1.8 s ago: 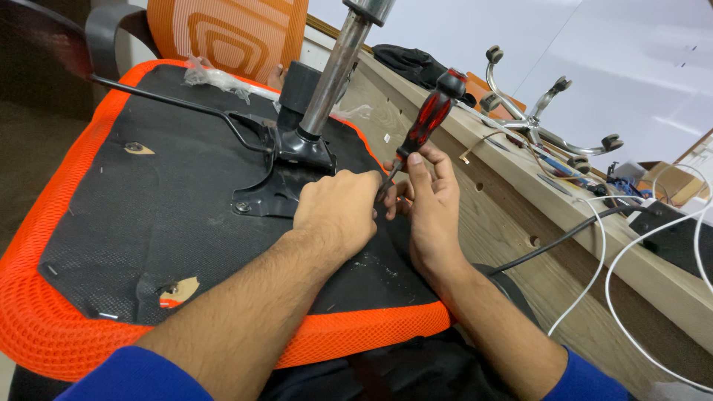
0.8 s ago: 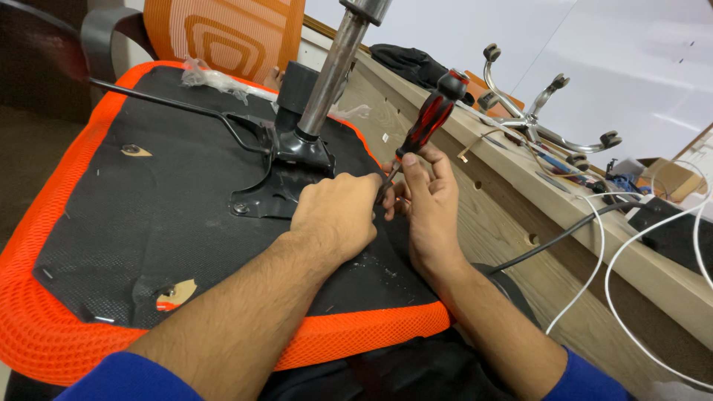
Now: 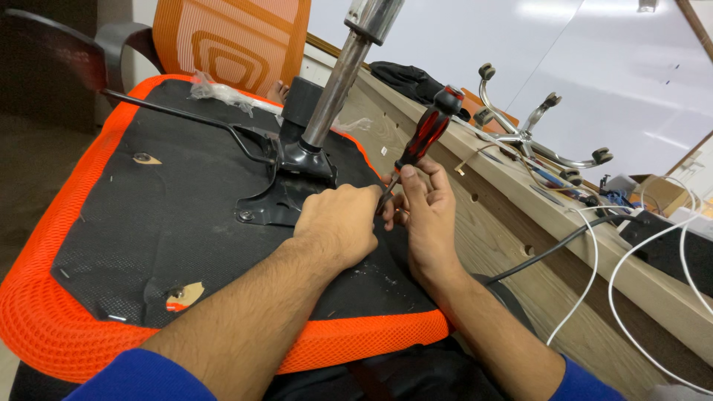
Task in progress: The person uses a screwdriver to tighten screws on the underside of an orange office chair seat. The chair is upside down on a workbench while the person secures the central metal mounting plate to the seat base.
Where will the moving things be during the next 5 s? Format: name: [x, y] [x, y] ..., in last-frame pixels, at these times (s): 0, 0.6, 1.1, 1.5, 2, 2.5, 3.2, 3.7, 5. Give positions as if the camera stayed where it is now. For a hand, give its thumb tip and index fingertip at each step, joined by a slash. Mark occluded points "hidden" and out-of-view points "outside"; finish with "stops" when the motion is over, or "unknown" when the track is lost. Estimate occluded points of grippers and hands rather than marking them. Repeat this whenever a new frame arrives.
red and black screwdriver: [417, 146] [418, 146] [418, 146] [431, 152] [431, 150] [433, 151] [390, 208] [385, 210] [385, 213]
left hand: [367, 236]/[370, 219] [370, 233]/[372, 219] [370, 226]/[375, 228] [369, 227]/[368, 218] [366, 233]/[369, 215] [370, 234]/[368, 211] [368, 232]/[356, 222] [371, 229]/[357, 218] [368, 233]/[352, 222]
right hand: [408, 169]/[404, 164] [417, 167]/[405, 167] [410, 168]/[408, 163] [415, 168]/[415, 164] [418, 166]/[408, 171] [417, 166]/[413, 164] [386, 222]/[390, 204] [382, 223]/[384, 204] [378, 225]/[380, 207]

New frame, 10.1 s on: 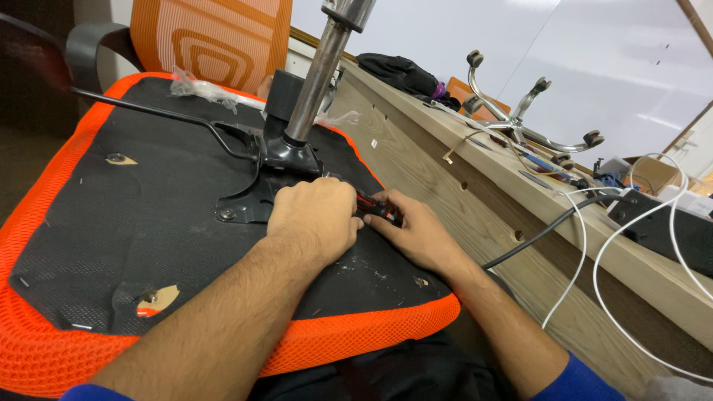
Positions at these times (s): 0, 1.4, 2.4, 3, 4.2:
red and black screwdriver: [377, 208] [381, 189] stops
right hand: [368, 221]/[371, 202] [378, 203]/[385, 190] [376, 205]/[383, 192] stops

